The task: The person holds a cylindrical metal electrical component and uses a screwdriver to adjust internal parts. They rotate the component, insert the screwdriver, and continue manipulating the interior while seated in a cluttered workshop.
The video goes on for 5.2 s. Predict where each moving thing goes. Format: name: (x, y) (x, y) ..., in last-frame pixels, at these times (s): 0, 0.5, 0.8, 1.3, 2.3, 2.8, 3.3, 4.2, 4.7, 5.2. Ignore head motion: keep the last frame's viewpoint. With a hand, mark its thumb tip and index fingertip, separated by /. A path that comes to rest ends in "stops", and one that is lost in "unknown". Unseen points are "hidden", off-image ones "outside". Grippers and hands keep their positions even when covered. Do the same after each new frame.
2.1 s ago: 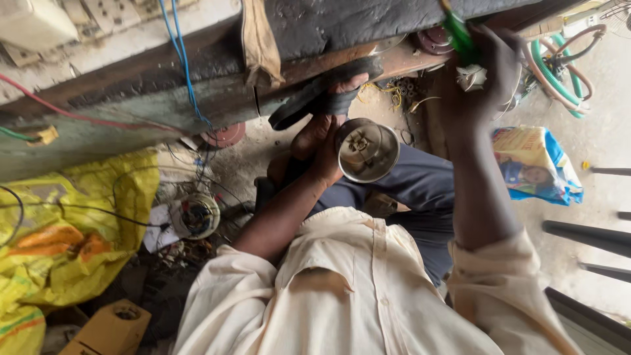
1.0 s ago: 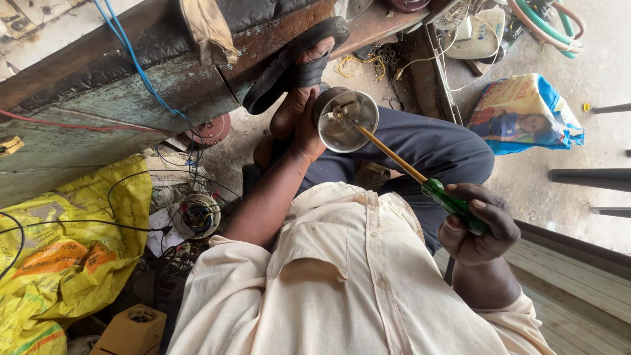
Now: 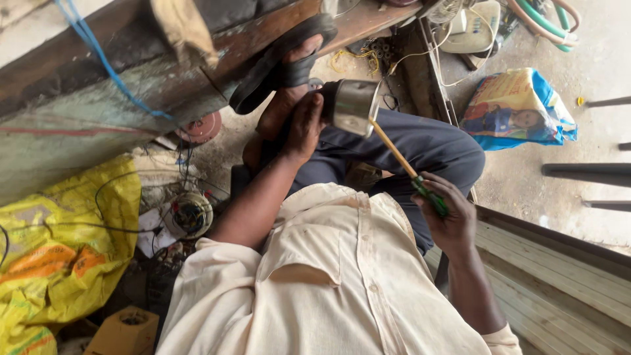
steel mixer jar with black base: (350, 106) (329, 122) (332, 111) (316, 113) (312, 108) (323, 106) (322, 103) (311, 116) (329, 109) (328, 106)
long green-handled screwdriver: (406, 166) (373, 174) (393, 175) (395, 175) (397, 170) (392, 153) (384, 146) (374, 173) (375, 160) (373, 159)
left hand: (319, 107)/(318, 99) (305, 97)/(323, 94) (295, 79)/(316, 78) (286, 80)/(325, 81) (288, 84)/(314, 82) (308, 98)/(296, 73) (308, 96)/(290, 73) (291, 89)/(311, 87) (304, 87)/(306, 80) (308, 82)/(318, 84)
right hand: (418, 199)/(423, 183) (399, 204)/(402, 189) (408, 201)/(412, 190) (410, 203)/(414, 189) (405, 196)/(408, 175) (408, 173)/(404, 155) (405, 176)/(406, 157) (389, 197)/(392, 191) (393, 181)/(395, 177) (388, 179)/(389, 173)

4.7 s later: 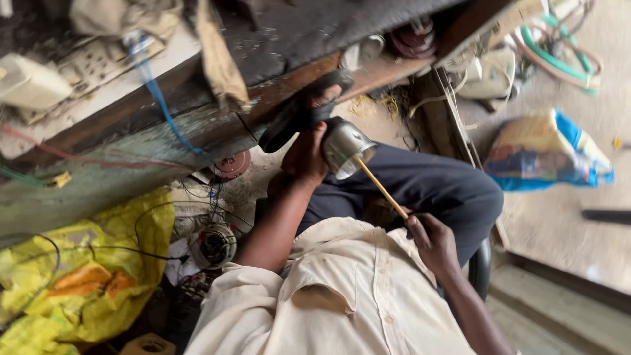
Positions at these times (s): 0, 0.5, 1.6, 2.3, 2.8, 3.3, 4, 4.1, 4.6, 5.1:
steel mixer jar with black base: (345, 148) (344, 146) (348, 151) (348, 153) (347, 152) (334, 152) (348, 135) (354, 132) stops
long green-handled screwdriver: (388, 197) (388, 195) (390, 202) (389, 203) (386, 201) (376, 198) (382, 191) (383, 189) (391, 185) (386, 191)
left hand: (322, 129)/(324, 122) (325, 125)/(334, 126) (330, 129)/(340, 126) (331, 131)/(341, 126) (329, 129)/(341, 127) (312, 132)/(321, 128) (332, 108)/(348, 106) (338, 106)/(355, 104) (344, 103)/(361, 103) (338, 105)/(358, 102)
right hand: (407, 219)/(409, 214) (403, 216)/(404, 210) (399, 220)/(402, 215) (393, 222)/(403, 212) (391, 224)/(403, 215) (387, 221)/(396, 213) (386, 217)/(401, 212) (388, 216)/(401, 210) (396, 211)/(410, 207) (393, 221)/(405, 213)

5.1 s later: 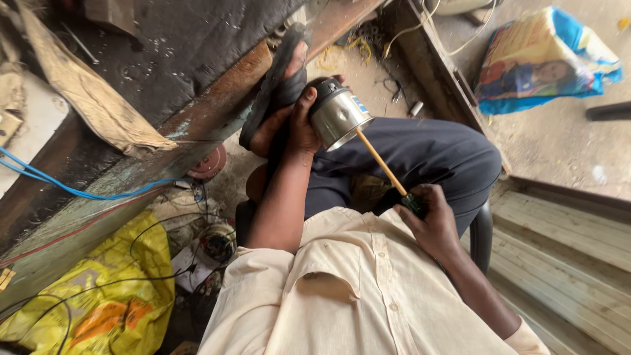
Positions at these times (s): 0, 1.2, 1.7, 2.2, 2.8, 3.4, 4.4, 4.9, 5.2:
steel mixer jar with black base: (338, 115) (352, 117) outside (218, 7) (220, 12) (231, 13) (234, 17) (230, 15) (240, 23)
long green-handled screwdriver: (387, 172) (395, 185) (347, 109) (320, 105) (321, 108) (322, 109) (321, 118) (331, 113) (332, 125)
left hand: (310, 89)/(333, 77) (326, 88)/(347, 78) outside outside outside outside outside outside outside
right hand: (401, 205)/(413, 192) (404, 211)/(401, 205) (368, 156)/(382, 138) (346, 148)/(353, 129) (342, 155)/(361, 133) (341, 144)/(342, 138) (352, 147)/(338, 158) (365, 139)/(350, 155) (357, 146)/(345, 161)

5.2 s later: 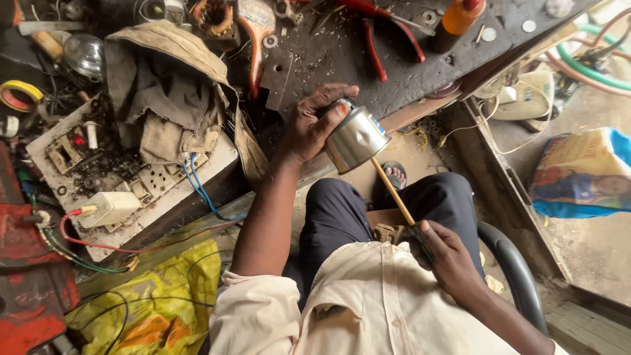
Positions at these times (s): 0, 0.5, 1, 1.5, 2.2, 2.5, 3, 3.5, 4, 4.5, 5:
steel mixer jar with black base: (354, 137) (353, 140) (345, 142) (341, 142) (341, 140) (341, 139) (342, 136) (346, 127) (351, 139) (345, 149) (344, 129)
long green-handled screwdriver: (401, 205) (393, 208) (392, 207) (389, 209) (390, 208) (389, 207) (390, 204) (386, 202) (378, 206) (378, 215) (406, 201)
left hand: (343, 109)/(353, 94) (340, 108)/(352, 95) (334, 107)/(347, 99) (333, 105)/(345, 101) (333, 102)/(346, 98) (334, 103)/(347, 99) (332, 102)/(344, 96) (327, 96)/(335, 92) (385, 121)/(342, 75) (368, 138)/(350, 112) (317, 106)/(315, 100)
right hand: (422, 224)/(410, 235) (414, 233)/(400, 240) (412, 233)/(401, 236) (403, 235)/(397, 237) (408, 231)/(397, 234) (412, 230)/(394, 240) (411, 230)/(399, 234) (408, 231)/(399, 239) (397, 245)/(403, 226) (399, 247)/(405, 232) (428, 242)/(437, 224)

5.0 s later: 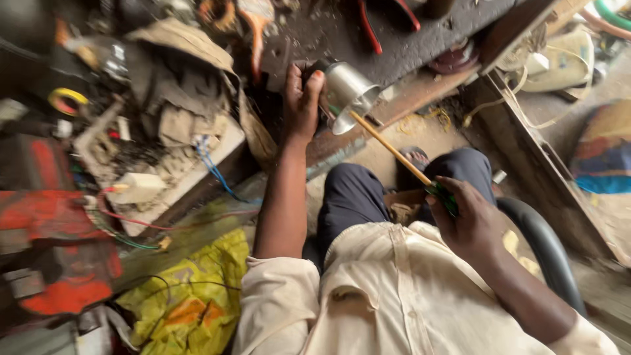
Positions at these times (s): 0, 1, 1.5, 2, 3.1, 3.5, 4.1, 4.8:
steel mixer jar with black base: (345, 96) (360, 104) (362, 103) (357, 97) (356, 99) (352, 100) (350, 96) (345, 99)
long green-handled screwdriver: (407, 163) (396, 170) (399, 172) (398, 164) (397, 166) (394, 162) (389, 168) (386, 172)
left hand: (317, 73)/(317, 70) (349, 91)/(341, 75) (350, 91)/(343, 77) (350, 89)/(343, 75) (339, 89)/(330, 61) (341, 90)/(336, 70) (341, 91)/(336, 75) (341, 91)/(330, 74)
right hand: (431, 201)/(439, 183) (412, 201)/(422, 190) (414, 201)/(419, 193) (410, 197)/(415, 193) (417, 190)/(408, 196) (413, 192)/(408, 196) (411, 194)/(408, 202) (405, 195)/(403, 196)

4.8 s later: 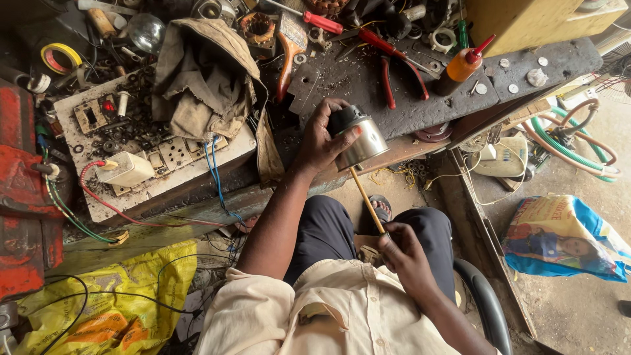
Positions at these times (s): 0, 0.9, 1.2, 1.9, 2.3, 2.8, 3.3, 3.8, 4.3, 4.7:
steel mixer jar with black base: (358, 138) (359, 135) (358, 136) (355, 132) (361, 142) (343, 153) (372, 119) (376, 124) (385, 127) (373, 137)
long green-handled screwdriver: (373, 212) (375, 213) (377, 212) (380, 201) (380, 200) (380, 203) (391, 193) (387, 195) (399, 196) (391, 200)
left hand: (357, 131)/(348, 113) (355, 125)/(347, 101) (354, 125)/(344, 104) (350, 112)/(340, 96) (397, 129)/(352, 80) (373, 148)/(352, 129) (363, 123)/(357, 76) (365, 143)/(358, 88) (377, 153)/(369, 95) (371, 163)/(361, 104)
right hand: (387, 237)/(384, 237) (384, 239)/(381, 238) (391, 233)/(380, 237) (388, 233)/(390, 225) (387, 231)/(394, 220) (389, 234)/(395, 220) (401, 239)/(408, 219) (397, 234)/(401, 212) (405, 234)/(410, 214) (393, 248)/(403, 223)

